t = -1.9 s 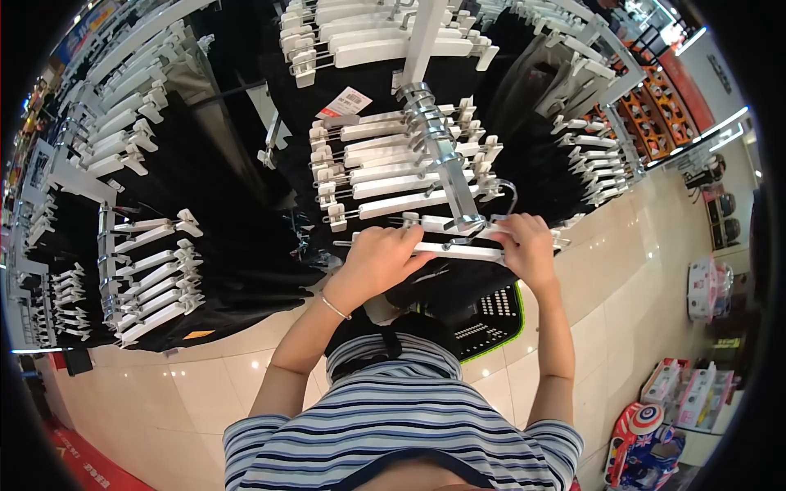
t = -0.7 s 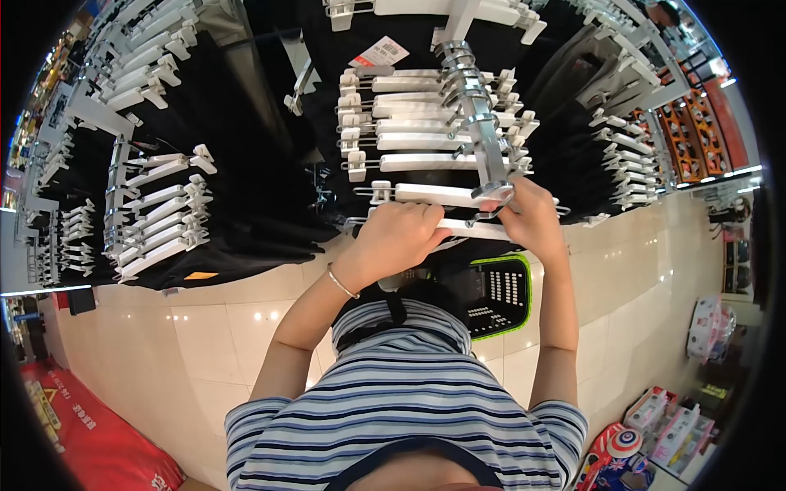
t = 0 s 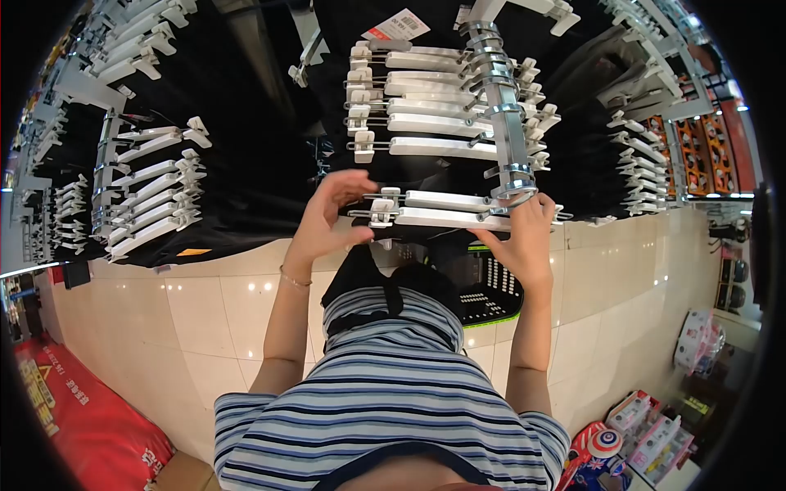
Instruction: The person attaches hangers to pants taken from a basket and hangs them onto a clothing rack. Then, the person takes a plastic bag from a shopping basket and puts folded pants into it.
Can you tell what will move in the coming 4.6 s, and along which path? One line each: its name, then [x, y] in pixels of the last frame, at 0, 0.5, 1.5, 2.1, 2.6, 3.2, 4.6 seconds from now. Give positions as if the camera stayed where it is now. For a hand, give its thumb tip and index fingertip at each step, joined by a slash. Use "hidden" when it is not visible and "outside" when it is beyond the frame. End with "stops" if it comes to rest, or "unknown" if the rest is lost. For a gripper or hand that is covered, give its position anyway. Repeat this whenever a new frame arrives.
black pants on white clip hanger: [452, 218] [439, 199] [446, 204] [445, 213] [450, 216] [453, 203] [446, 218]
black pants on white clip hanger: [452, 201] [437, 179] [447, 185] [445, 196] [448, 198] [450, 186] [446, 202]
black pants on white clip hanger: [442, 147] [442, 147] [442, 147] [442, 147] [443, 181] [445, 169] [443, 186]
black pants on white clip hanger: [438, 125] [438, 125] [438, 125] [438, 125] [438, 125] [438, 125] [442, 170]
left hand: [384, 237]/[376, 183] [362, 204]/[348, 172] [360, 219]/[353, 196] [351, 236]/[349, 220] [364, 232]/[335, 202] [388, 229]/[380, 201] [390, 242]/[355, 200]
right hand: [477, 228]/[501, 198] [462, 214]/[481, 180] [467, 217]/[495, 174] [466, 220]/[494, 172] [472, 217]/[495, 175] [473, 211]/[494, 156] [476, 237]/[493, 163]

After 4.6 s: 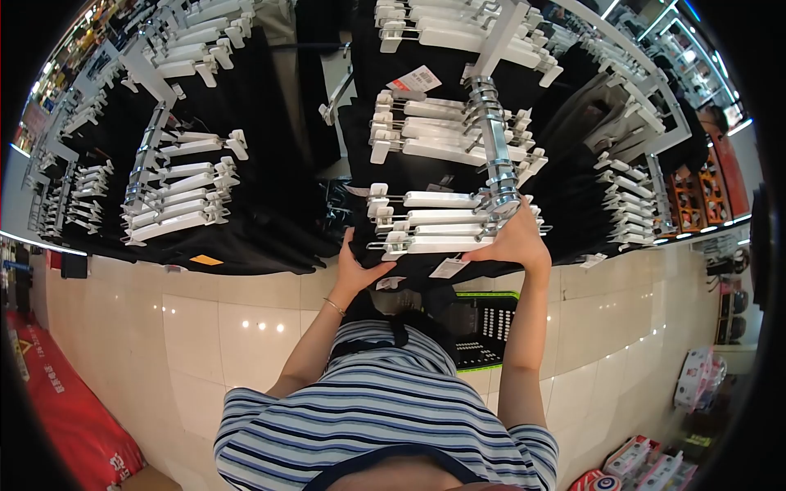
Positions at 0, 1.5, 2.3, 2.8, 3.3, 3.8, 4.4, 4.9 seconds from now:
black pants on white clip hanger: [445, 244] [435, 225] [422, 214] [433, 223] [412, 206] [405, 211] [431, 241] [455, 254]
black pants on white clip hanger: [445, 230] [439, 210] [427, 201] [438, 209] [414, 191] [409, 197] [433, 225] [450, 238]
black pants on white clip hanger: [442, 216] [435, 198] [420, 187] [431, 198] [406, 177] [402, 182] [432, 212] [445, 226]
black pants on white clip hanger: [442, 200] [433, 183] [421, 173] [426, 182] [404, 163] [402, 164] [430, 196] [440, 209]
black pants on white clip hanger: [442, 151] [442, 151] [431, 160] [440, 170] [422, 155] [413, 151] [435, 176] [441, 181]
left hand: [393, 266]/[364, 227] [380, 251]/[377, 238] [349, 230]/[341, 214] [373, 250]/[369, 237] [353, 236]/[360, 228] [295, 236]/[296, 216] [353, 270]/[356, 249] [363, 263]/[368, 250]
right hand: [470, 259]/[485, 195] [471, 248]/[502, 158] [451, 238]/[482, 170] [471, 242]/[496, 171] [461, 229]/[482, 165] [433, 234]/[445, 173] [459, 257]/[484, 189] [506, 188]/[494, 162]

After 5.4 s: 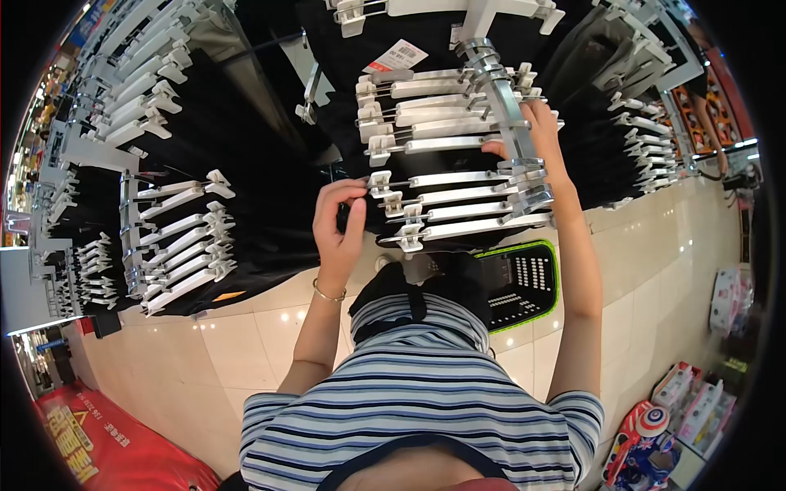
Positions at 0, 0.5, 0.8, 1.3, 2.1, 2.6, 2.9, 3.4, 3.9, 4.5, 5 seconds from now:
black pants on white clip hanger: [479, 227] [479, 227] [479, 227] [479, 227] [479, 227] [508, 236] [511, 240] [506, 253] [522, 232] [528, 245] [524, 253]
black pants on white clip hanger: [473, 211] [473, 211] [473, 211] [473, 211] [473, 211] [503, 216] [490, 207] [489, 197] [536, 210] [534, 228] [533, 237]
black pants on white clip hanger: [454, 144] [462, 148] [467, 157] [473, 164] [574, 154] [613, 163] [667, 227] [684, 247] [661, 257] [663, 253] [693, 216]
left hand: [362, 199]/[360, 194] [394, 190]/[387, 180] [381, 171]/[381, 162] [370, 160]/[372, 150] [390, 178]/[388, 171] [490, 245]/[472, 231] [488, 228]/[475, 222] [482, 241]/[479, 205] [515, 216]/[498, 211] [510, 225]/[504, 216] [498, 235]/[508, 220]
right hand: [494, 145]/[509, 110] [524, 124]/[513, 110] [535, 139]/[535, 129] [529, 156]/[530, 148] [600, 163]/[602, 159] [633, 183]/[634, 183] [674, 251]/[676, 251] [690, 276]/[692, 274] [675, 279]/[677, 275] [678, 274]/[680, 269] [705, 237]/[706, 233]

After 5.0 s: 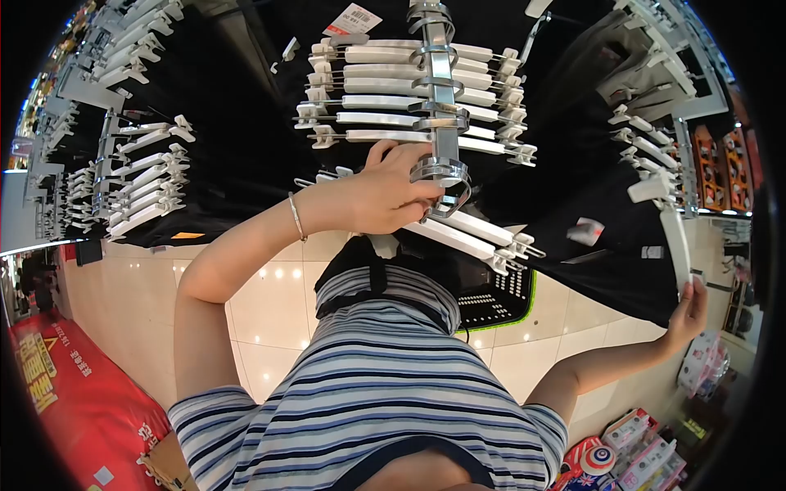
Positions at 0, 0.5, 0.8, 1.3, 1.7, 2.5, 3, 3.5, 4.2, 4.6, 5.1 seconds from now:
black pants on white clip hanger: [442, 236] [442, 237] [442, 231] [441, 233] [445, 242] [431, 238] [433, 250] [432, 256] [436, 222] [435, 244] [435, 248]
black pants on white clip hanger: [459, 221] [460, 223] [457, 215] [450, 215] [449, 224] [432, 219] [433, 227] [432, 232] [435, 204] [435, 223] [436, 228]
black pants on white clip hanger: [679, 255] [577, 229] [516, 197] [450, 179] [427, 170] [403, 157] [403, 157] [403, 157] [412, 162] [420, 184] [423, 193]
left hand: [417, 208]/[435, 197] [417, 210]/[435, 199] [420, 207]/[430, 195] [420, 218]/[416, 198] [427, 224]/[423, 209] [418, 244]/[404, 196] [400, 236]/[405, 204] [394, 230]/[397, 209] [414, 225]/[404, 183] [409, 236]/[399, 193] [400, 240]/[396, 202]
right hand: [689, 285]/[691, 281] [617, 247]/[626, 245] [560, 219]/[565, 208] [516, 200]/[519, 186] [495, 183]/[493, 172] [451, 258]/[461, 198] [460, 213]/[431, 174] [448, 193]/[439, 172] [490, 182]/[490, 155] [489, 197]/[487, 188] [462, 189]/[447, 169]

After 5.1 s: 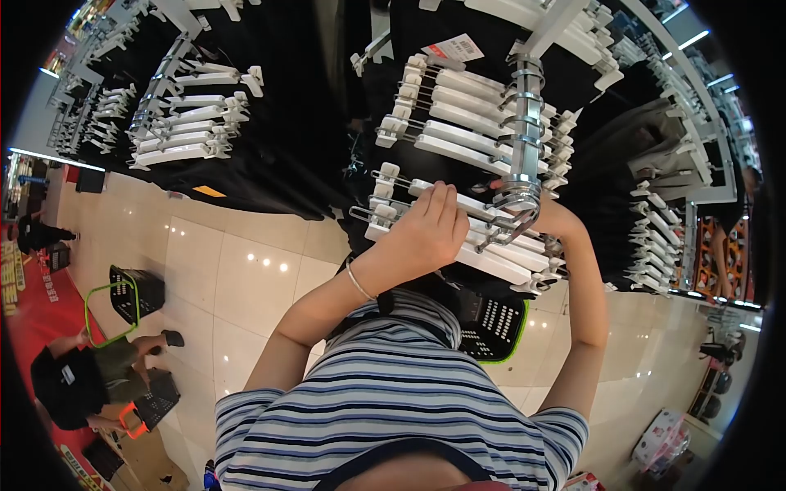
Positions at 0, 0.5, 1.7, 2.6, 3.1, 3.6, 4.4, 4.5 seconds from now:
black pants on white clip hanger: [476, 258] [477, 249] [483, 232] [475, 227] [476, 224] [472, 212] [462, 240] [462, 240]
black pants on white clip hanger: [480, 241] [480, 232] [487, 212] [479, 204] [476, 205] [472, 195] [463, 218] [463, 218]
black pants on white clip hanger: [464, 155] [464, 155] [469, 182] [471, 181] [475, 186] [472, 178] [483, 161] [483, 161]
black pants on white clip hanger: [467, 139] [467, 139] [471, 167] [471, 165] [475, 170] [473, 162] [485, 139] [485, 139]
black pants on white clip hanger: [474, 207] [476, 199] [469, 202] [469, 202] [472, 206] [470, 198] [482, 184] [482, 184]
gray shopping basket with orange handle: [156, 395] [156, 395] [156, 395] [156, 395] [156, 395] [156, 395] [156, 395] [226, 277]
left hand: [443, 244]/[454, 207] [445, 238]/[456, 199] [458, 195]/[465, 153] [454, 195]/[461, 154] [454, 194]/[462, 154] [448, 180]/[457, 142] [288, 264]/[258, 248] [289, 301]/[260, 285]
right hand: [504, 213]/[494, 193] [541, 194]/[537, 181] [522, 170]/[518, 141] [521, 141]/[520, 134] [511, 165]/[510, 146] [521, 168]/[515, 138] [528, 194]/[537, 165] [531, 204]/[542, 173]

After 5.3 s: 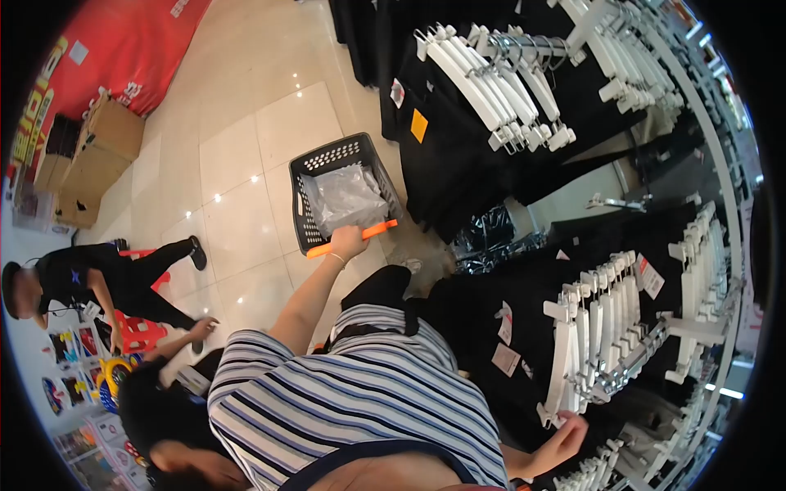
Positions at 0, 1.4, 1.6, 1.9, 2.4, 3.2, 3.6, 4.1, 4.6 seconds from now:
gray shopping basket with orange handle: [344, 196] [335, 161] [351, 155] [353, 163] [356, 187] [311, 229] [322, 282] [328, 321] [359, 347]
left hand: [368, 239]/[360, 238] [360, 229]/[354, 225] [356, 220]/[352, 215] [346, 209]/[339, 205] [334, 224]/[329, 215] [266, 255]/[276, 251] [256, 279]/[261, 278] [265, 286]/[271, 288] [301, 289]/[308, 290]
right hand: [574, 419]/[565, 417] [494, 175]/[505, 176] [493, 173]/[502, 170] [454, 183]/[472, 186] [326, 226]/[332, 218] [269, 257]/[278, 256] [254, 290]/[264, 289] [259, 293]/[270, 296] [292, 293]/[301, 300]

